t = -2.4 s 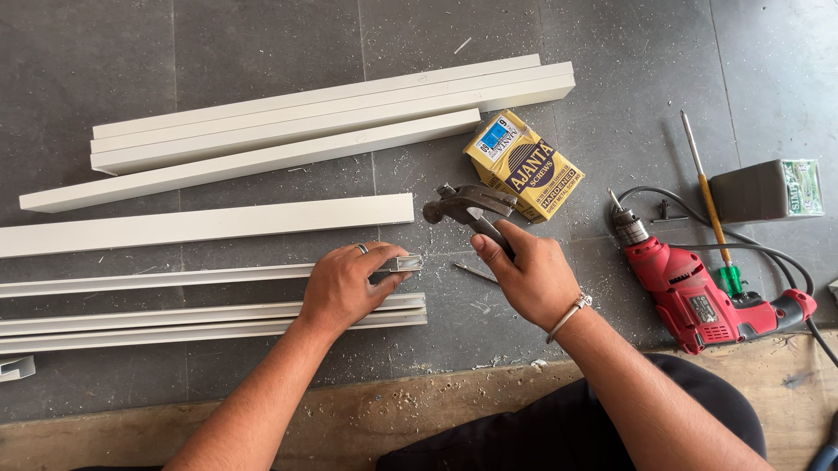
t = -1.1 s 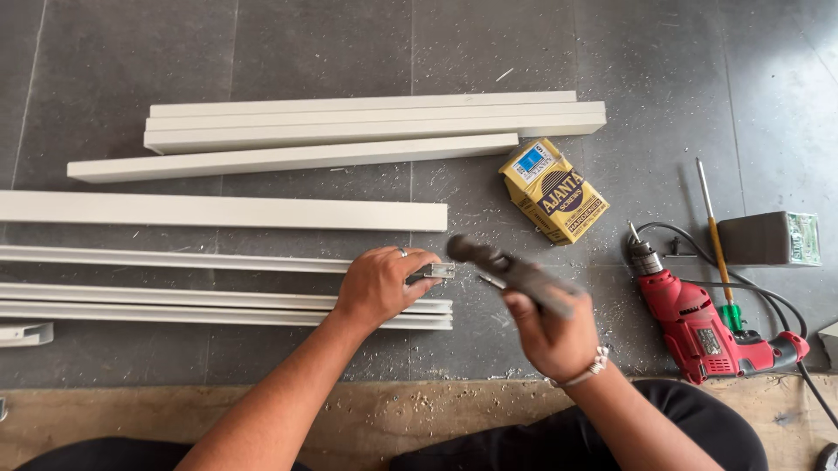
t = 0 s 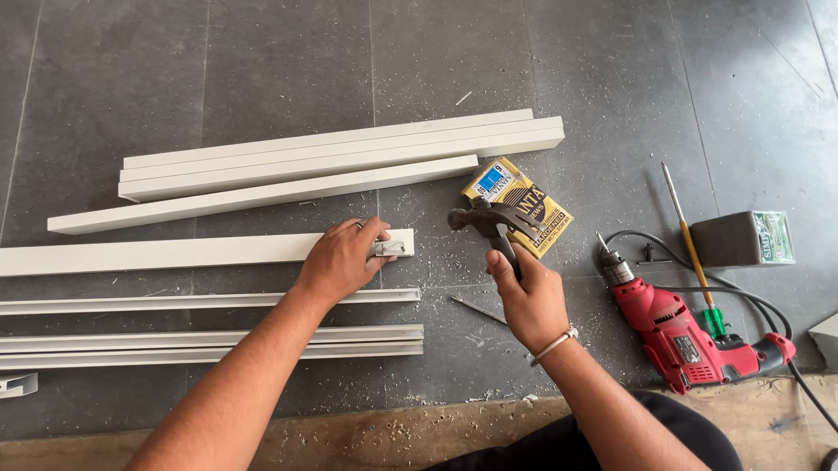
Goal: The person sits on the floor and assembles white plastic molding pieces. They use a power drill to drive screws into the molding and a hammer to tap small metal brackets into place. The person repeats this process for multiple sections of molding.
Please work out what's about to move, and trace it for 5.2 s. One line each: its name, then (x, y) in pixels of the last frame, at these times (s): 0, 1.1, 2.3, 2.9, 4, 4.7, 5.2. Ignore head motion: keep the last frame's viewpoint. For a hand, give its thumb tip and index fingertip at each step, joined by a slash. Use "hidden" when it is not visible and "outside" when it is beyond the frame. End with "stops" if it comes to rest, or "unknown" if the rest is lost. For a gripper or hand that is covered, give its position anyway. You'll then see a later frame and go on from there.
claw hammer: (498, 235) (490, 241) (481, 247) (480, 245) (475, 245) (485, 255) (494, 263)
small metal bracket: (389, 249) (400, 259) (410, 263) (410, 265) (412, 265) (380, 232) (436, 298)
long white molding channel: (207, 251) (200, 270) (207, 273) (211, 273) (182, 275) (152, 290) (152, 290)
left hand: (387, 259)/(382, 232) (400, 273)/(393, 253) (414, 279)/(404, 258) (412, 280)/(404, 259) (413, 276)/(407, 255) (392, 241)/(378, 224) (439, 318)/(425, 278)
right hand: (491, 253)/(495, 270) (481, 258)/(490, 275) (473, 260)/(486, 279) (473, 260)/(485, 282) (466, 270)/(481, 276) (486, 270)/(507, 269) (436, 319)/(440, 287)

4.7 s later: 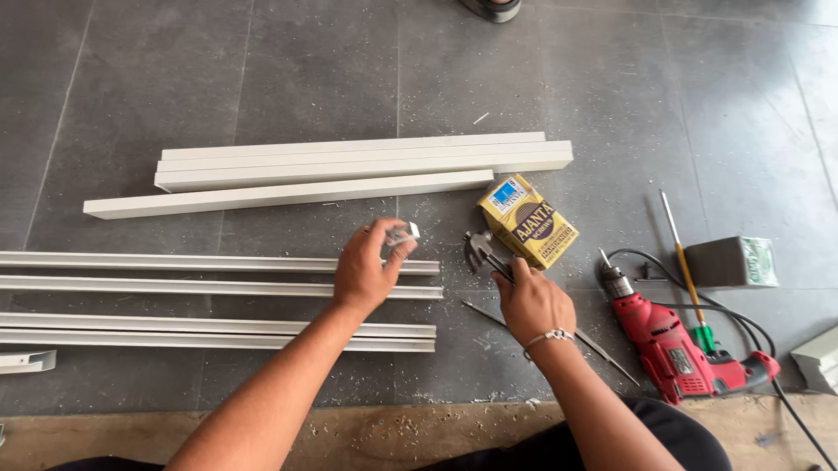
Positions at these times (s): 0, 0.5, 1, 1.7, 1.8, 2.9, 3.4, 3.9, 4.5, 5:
red power drill: (661, 343) (661, 343) (661, 343) (661, 343) (661, 343) (658, 333) (666, 320) (487, 334) (480, 335) (419, 325)
small metal bracket: (402, 234) (454, 297) hidden hidden hidden (483, 351) stops
bundle of long white molding channels: (217, 334) (217, 334) (170, 295) (133, 300) (154, 299) (226, 291) (218, 293) (203, 293) (202, 293) (191, 292)
left hand: (414, 243)/(401, 226) (455, 315)/(445, 278) (313, 316)/(330, 261) (342, 332)/(327, 256) (347, 333)/(334, 256) (388, 328)/(377, 264) (393, 328)/(378, 260) (389, 328)/(377, 260) stops
right hand: (498, 276)/(517, 276) (453, 316)/(458, 287) (428, 337)/(443, 272) (395, 291)/(438, 241) (399, 285)/(439, 243) (672, 391)/(665, 315) (690, 372)/(689, 290) (516, 390)/(513, 302) (506, 388)/(493, 303) (465, 365)/(422, 302)

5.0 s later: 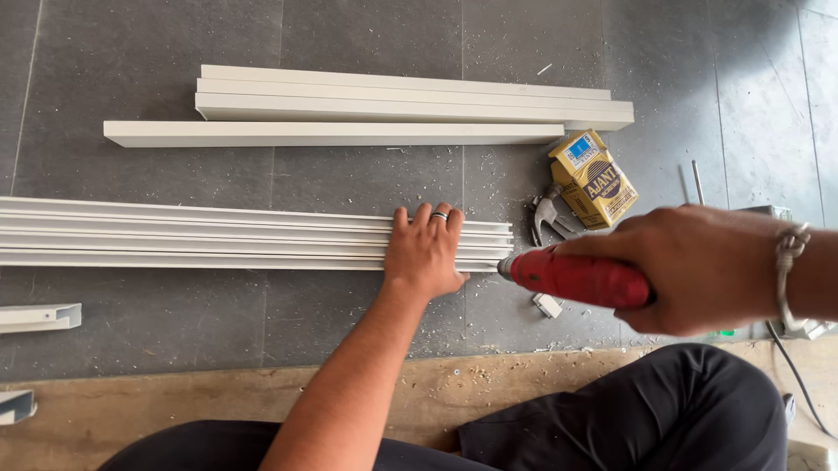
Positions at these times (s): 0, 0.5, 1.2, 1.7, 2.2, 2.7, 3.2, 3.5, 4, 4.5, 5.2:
red power drill: (583, 277) (576, 276) (609, 248) (600, 251) (588, 249) (565, 247) (614, 223) (600, 228) (591, 226) (570, 225) (599, 208)
right hand: (629, 316)/(556, 256) (647, 309)/(545, 262) (666, 289)/(586, 221) (645, 293)/(586, 225) (651, 283)/(558, 239) (624, 268)/(538, 242) (653, 263)/(592, 199) (636, 266)/(581, 203) (640, 255)/(559, 216) (631, 236)/(535, 228) (638, 242)/(580, 186)

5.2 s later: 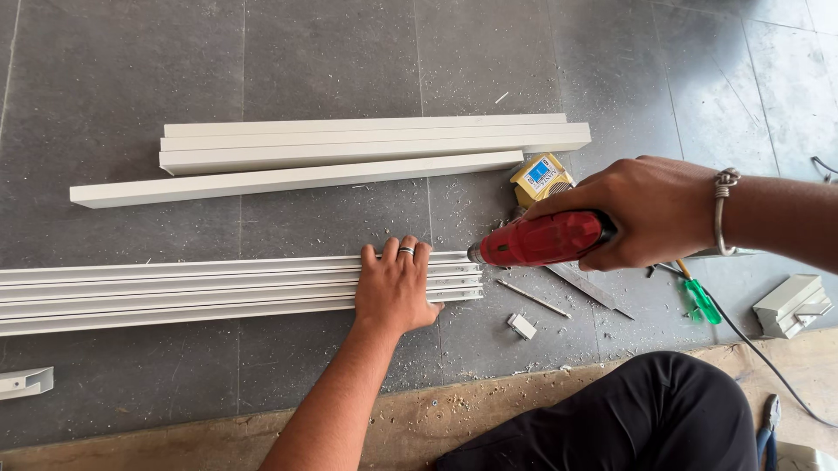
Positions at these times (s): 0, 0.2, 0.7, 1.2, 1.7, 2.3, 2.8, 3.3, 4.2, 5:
red power drill: (543, 239) (542, 237) (516, 245) (540, 240) (608, 301) (595, 301) (582, 301) (587, 297) (561, 301) (559, 302)
bundle of long white molding channels: (241, 288) (241, 288) (240, 289) (244, 289) (279, 287) (285, 288) (280, 289) (277, 289) (263, 290) (259, 290)
right hand: (585, 269)/(528, 216) (575, 273)/(520, 217) (591, 245)/(501, 244) (602, 245)/(512, 233) (652, 348)/(600, 267) (631, 345)/(588, 269) (623, 344)/(571, 273) (624, 341)/(579, 267) (613, 336)/(543, 270) (621, 336)/(539, 279)

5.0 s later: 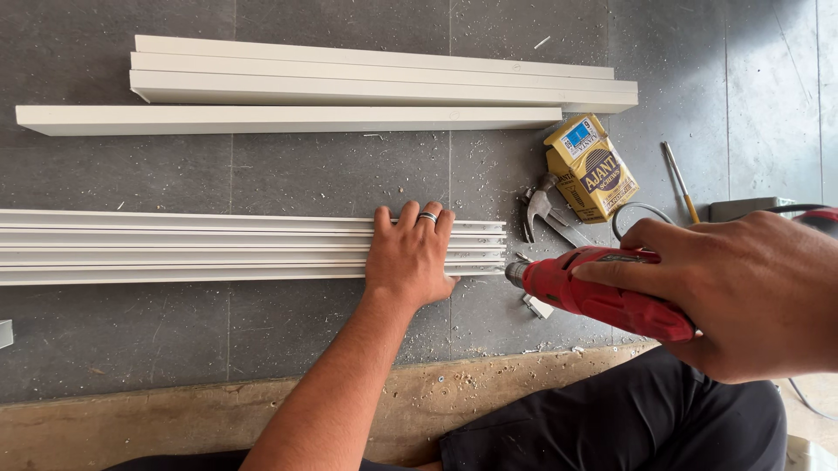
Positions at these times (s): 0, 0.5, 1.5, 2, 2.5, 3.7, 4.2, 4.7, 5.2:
red power drill: (602, 290) (583, 279) (630, 263) (626, 260) (630, 266) (620, 273) (587, 260) (637, 246) (630, 243)
right hand: (674, 335)/(580, 261) (666, 319)/(564, 269) (678, 310)/(617, 229) (667, 312)/(613, 229) (661, 314)/(623, 232) (676, 320)/(572, 244) (650, 292)/(546, 239) (672, 295)/(615, 208) (663, 295)/(616, 210)

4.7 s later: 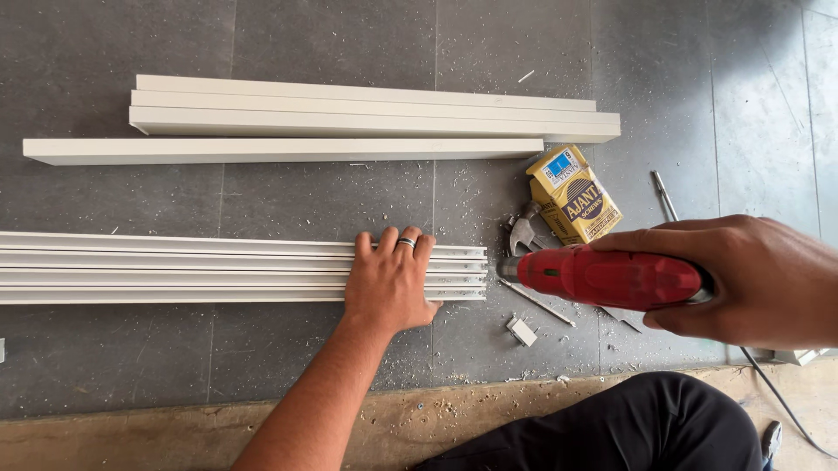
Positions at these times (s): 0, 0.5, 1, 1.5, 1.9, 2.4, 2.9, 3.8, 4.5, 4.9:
red power drill: (606, 277) (600, 274) (586, 274) (581, 273) (574, 273) (556, 264) (600, 235) (601, 246) (591, 257) (585, 262)
right hand: (640, 328)/(585, 240) (632, 328)/(587, 241) (645, 300)/(564, 247) (642, 309)/(546, 241) (622, 301)/(526, 257) (620, 292)/(537, 244) (646, 280)/(585, 199) (638, 292)/(591, 213) (620, 308)/(567, 229) (644, 292)/(570, 234)

